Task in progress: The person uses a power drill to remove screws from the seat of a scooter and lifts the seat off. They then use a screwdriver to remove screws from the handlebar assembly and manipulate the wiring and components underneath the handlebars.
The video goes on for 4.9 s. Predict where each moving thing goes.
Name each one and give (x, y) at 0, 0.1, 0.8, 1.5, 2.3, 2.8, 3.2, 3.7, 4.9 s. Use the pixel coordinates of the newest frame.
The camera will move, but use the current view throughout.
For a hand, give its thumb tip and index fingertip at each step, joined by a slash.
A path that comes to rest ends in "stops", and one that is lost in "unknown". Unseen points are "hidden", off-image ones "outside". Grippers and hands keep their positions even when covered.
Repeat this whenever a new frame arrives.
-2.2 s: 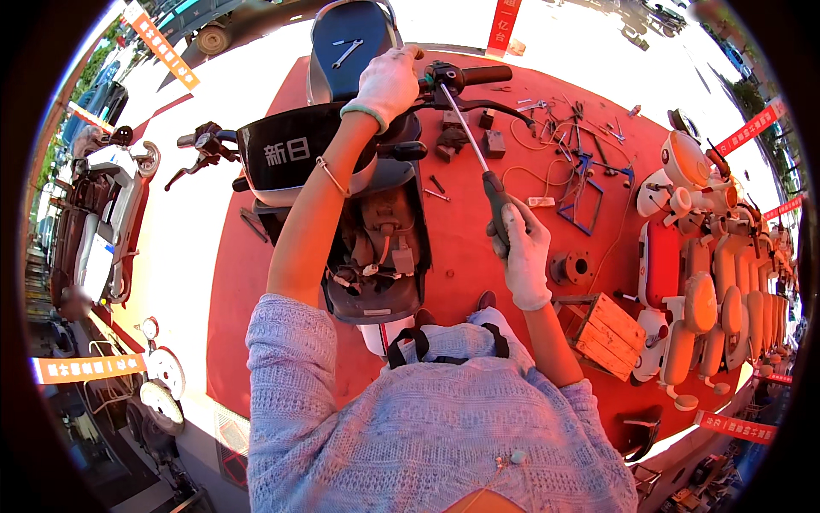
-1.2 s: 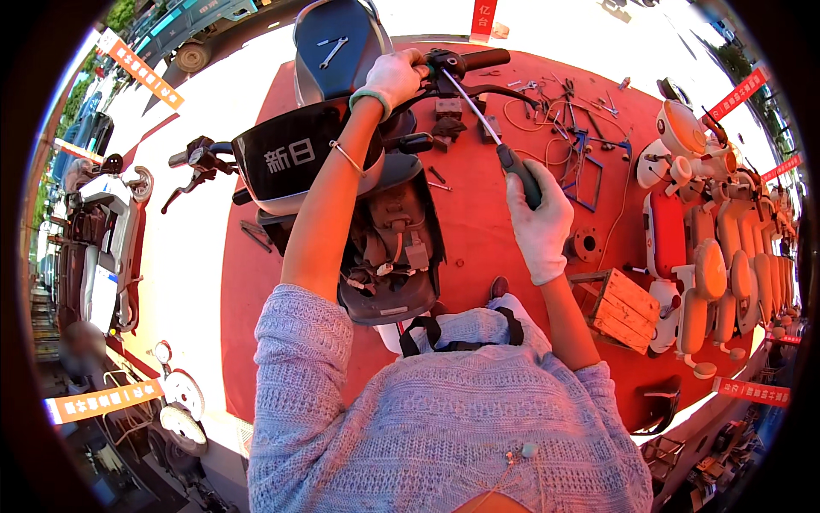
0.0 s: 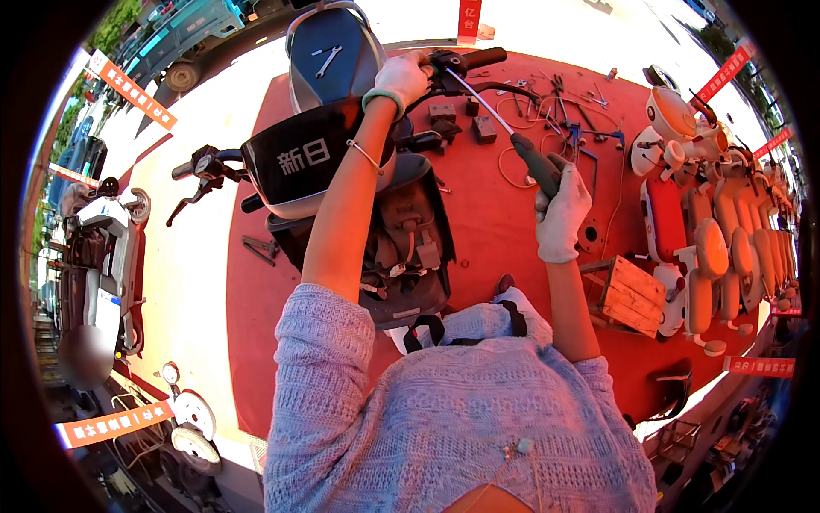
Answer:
long screwdriver with dark green handle: (512, 135) (517, 132) (502, 142) (499, 144) (487, 149) (488, 147) (487, 152) (495, 145) (536, 52)
left hand: (431, 69)/(425, 62) (430, 69)/(424, 63) (430, 66)/(430, 58) (434, 70)/(437, 66) (435, 68)/(438, 66) (438, 70)/(438, 66) (437, 70)/(437, 66) (508, 171)/(477, 153) (433, 79)/(418, 86)
right hand: (580, 165)/(548, 160) (575, 164)/(557, 156) (551, 166)/(516, 170) (538, 170)/(513, 182) (518, 174)/(480, 184) (518, 168)/(487, 179) (512, 166)/(485, 179) (509, 145)/(484, 149) (530, 38)/(515, 43)

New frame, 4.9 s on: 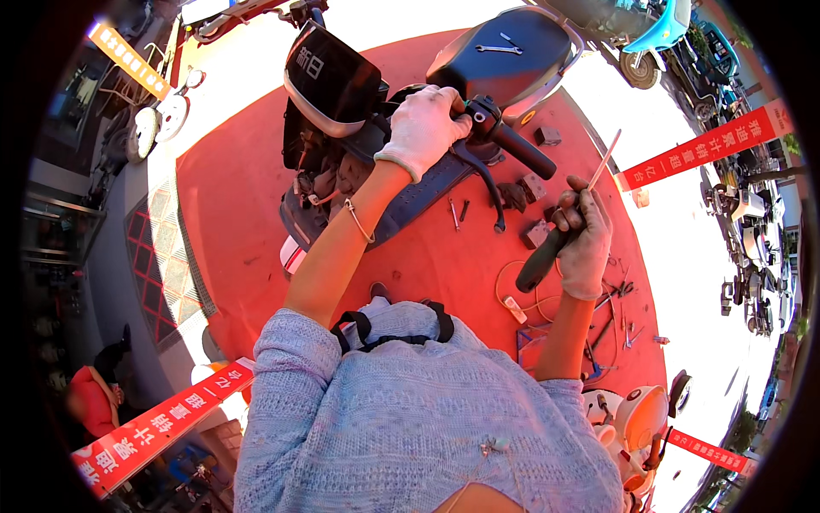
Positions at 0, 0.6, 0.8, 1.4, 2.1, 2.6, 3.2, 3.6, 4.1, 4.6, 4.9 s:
long screwdriver with dark green handle: (575, 209) (555, 233) (527, 256) (434, 257) (441, 253) (453, 233) (449, 230) (436, 222) (436, 235) (418, 222) (419, 222)
left hand: (465, 119)/(452, 112) (442, 112)/(440, 110) (379, 162)/(381, 181) (454, 180)/(467, 194) (491, 160)/(507, 165) (520, 151)/(530, 145) (523, 154)/(531, 154) (489, 150)/(499, 147) (476, 156)/(479, 151) (470, 156)/(469, 153) (470, 155)/(467, 148)
right hand: (588, 194)/(570, 180) (565, 218)/(545, 207) (530, 254)/(507, 249) (439, 240)/(422, 239) (435, 281)/(427, 273) (449, 263)/(439, 260) (456, 262)/(428, 247) (442, 259)/(411, 241) (409, 247)/(422, 252) (400, 240)/(398, 236) (401, 244)/(399, 241)

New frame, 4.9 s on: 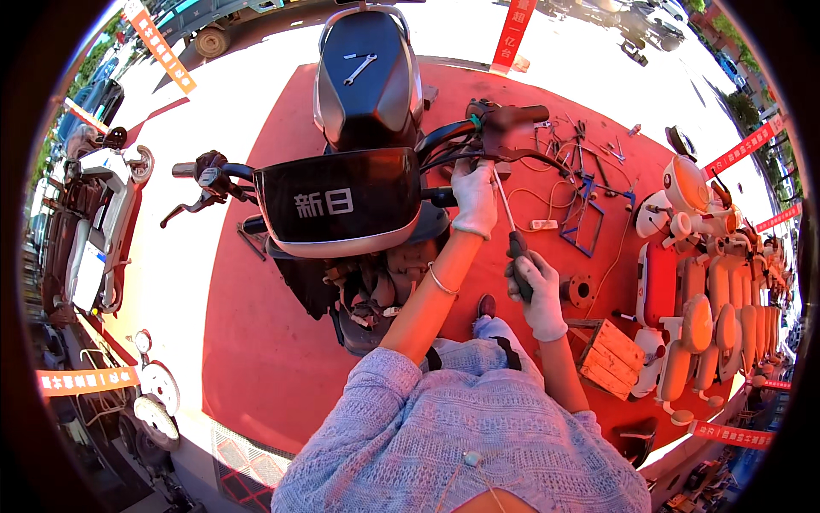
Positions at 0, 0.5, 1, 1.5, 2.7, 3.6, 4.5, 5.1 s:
left hand: (489, 154)/(483, 152) (490, 155)/(484, 152) (493, 158)/(487, 152) (492, 155)/(486, 151) (489, 157)/(484, 165) (493, 160)/(482, 155) (479, 147)/(482, 150) (476, 138)/(484, 142)
right hand: (523, 256)/(515, 256) (533, 255)/(510, 258) (524, 255)/(516, 251) (527, 255)/(512, 261) (529, 251)/(523, 243) (548, 260)/(520, 265) (546, 267)/(518, 271) (539, 273)/(518, 277)

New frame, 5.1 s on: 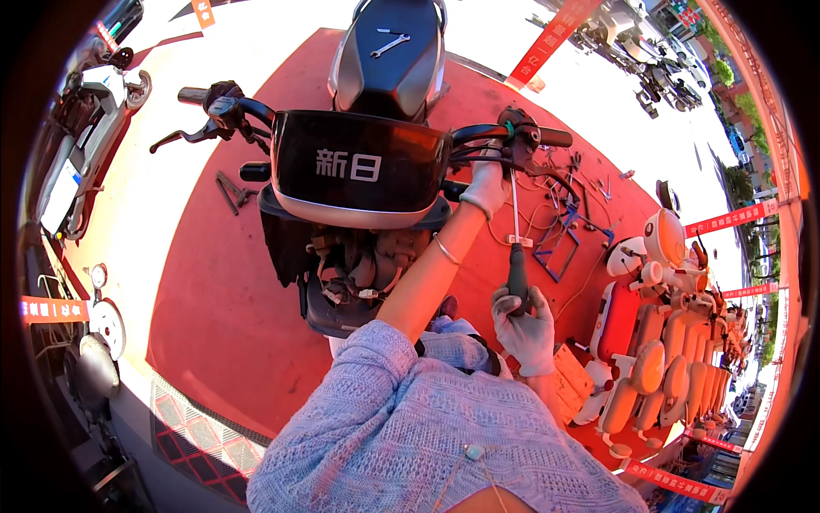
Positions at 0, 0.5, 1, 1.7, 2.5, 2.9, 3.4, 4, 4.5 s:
long screwdriver with dark green handle: (516, 242) (525, 246) (516, 244) (512, 244) (510, 245) (516, 249) (521, 262) (534, 281) (560, 282)
left hand: (495, 143)/(501, 149) (499, 142)/(507, 155) (494, 141)/(509, 153) (497, 157)/(507, 159) (491, 139)/(501, 143) (497, 149)/(509, 151) (505, 165)/(510, 165) (495, 153)/(495, 158) (509, 150)/(499, 144)
right hand: (528, 287)/(509, 285) (540, 289)/(518, 291) (530, 287)/(504, 286) (531, 286)/(510, 288) (531, 280)/(497, 283) (534, 288)/(508, 287) (542, 300)/(520, 302) (552, 320)/(532, 319) (573, 317)/(561, 315)

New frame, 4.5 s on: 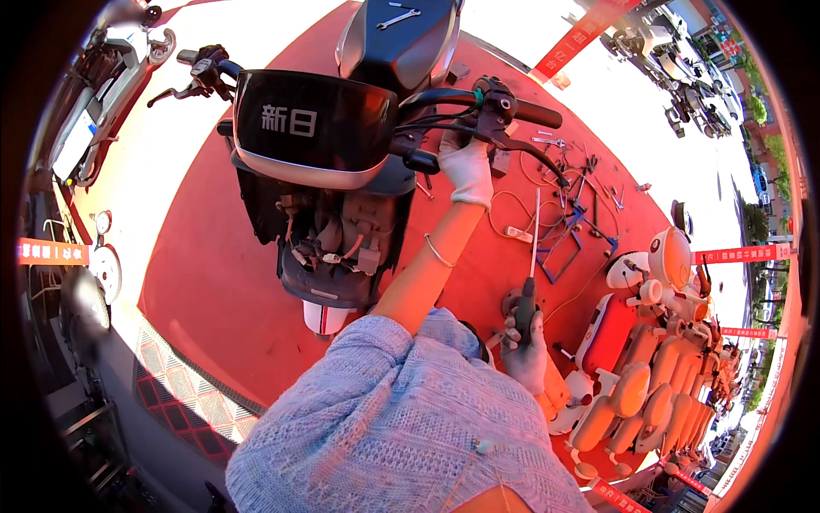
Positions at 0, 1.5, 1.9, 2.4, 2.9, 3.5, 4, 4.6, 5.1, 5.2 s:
long screwdriver with dark green handle: (532, 276) (500, 253) (533, 276) (587, 346) (590, 383) (554, 404) (544, 402) hidden hidden hidden
black brake lever assembly: (511, 144) (511, 144) (511, 144) (511, 144) (511, 144) (511, 144) (511, 144) (511, 144) (489, 205) (482, 205)
left hand: (486, 124)/(476, 116) (488, 138)/(485, 136) (471, 209)/(471, 199) (532, 280)/(546, 311) (583, 371)/(574, 382) (481, 316)/(474, 320) (438, 295)/(437, 293) (480, 115)/(482, 119) (458, 170)/(474, 158) (448, 177)/(465, 163)
right hand: (541, 317)/(528, 313) (537, 295)/(512, 292) (538, 314)/(510, 304) (530, 338)/(532, 329) (552, 387)/(553, 387) (529, 396)/(527, 399) (525, 397)/(525, 402) (585, 310)/(582, 310) (566, 120)/(555, 116) (544, 77)/(530, 74)

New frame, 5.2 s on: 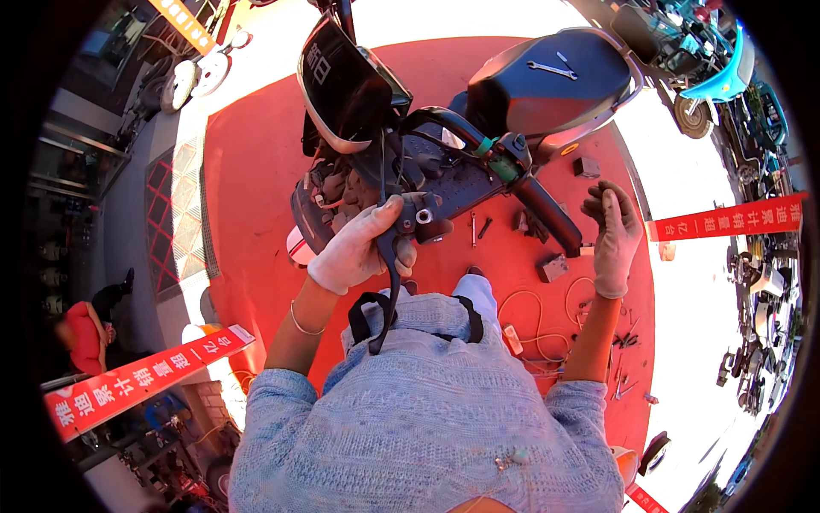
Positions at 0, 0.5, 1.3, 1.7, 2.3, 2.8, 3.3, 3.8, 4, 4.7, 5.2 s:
black brake lever assembly: (391, 241) (442, 254) (459, 249) (496, 203) (502, 245) hidden hidden hidden hidden hidden hidden
black handlebar switch housing: (512, 153) (501, 150) (529, 138) (497, 133) (449, 126) hidden hidden hidden hidden hidden hidden
left hand: (387, 194)/(430, 201) (419, 233)/(439, 223) (464, 239)/(463, 222) (482, 198)/(463, 171) (467, 189)/(460, 176) (448, 187)/(434, 173) (454, 168)/(445, 174) (480, 171)/(456, 173) (480, 168)/(458, 161) (458, 177)/(452, 174) (466, 172)/(449, 182)
right hand: (607, 195)/(598, 184) (503, 142)/(478, 142) (526, 125)/(503, 127) (478, 177)/(470, 176) (471, 150)/(455, 156) (484, 159)/(468, 149) (472, 131)/(465, 144) (470, 159)/(461, 155) (467, 158)/(461, 155) (482, 138)/(476, 141) (464, 161)/(454, 171)

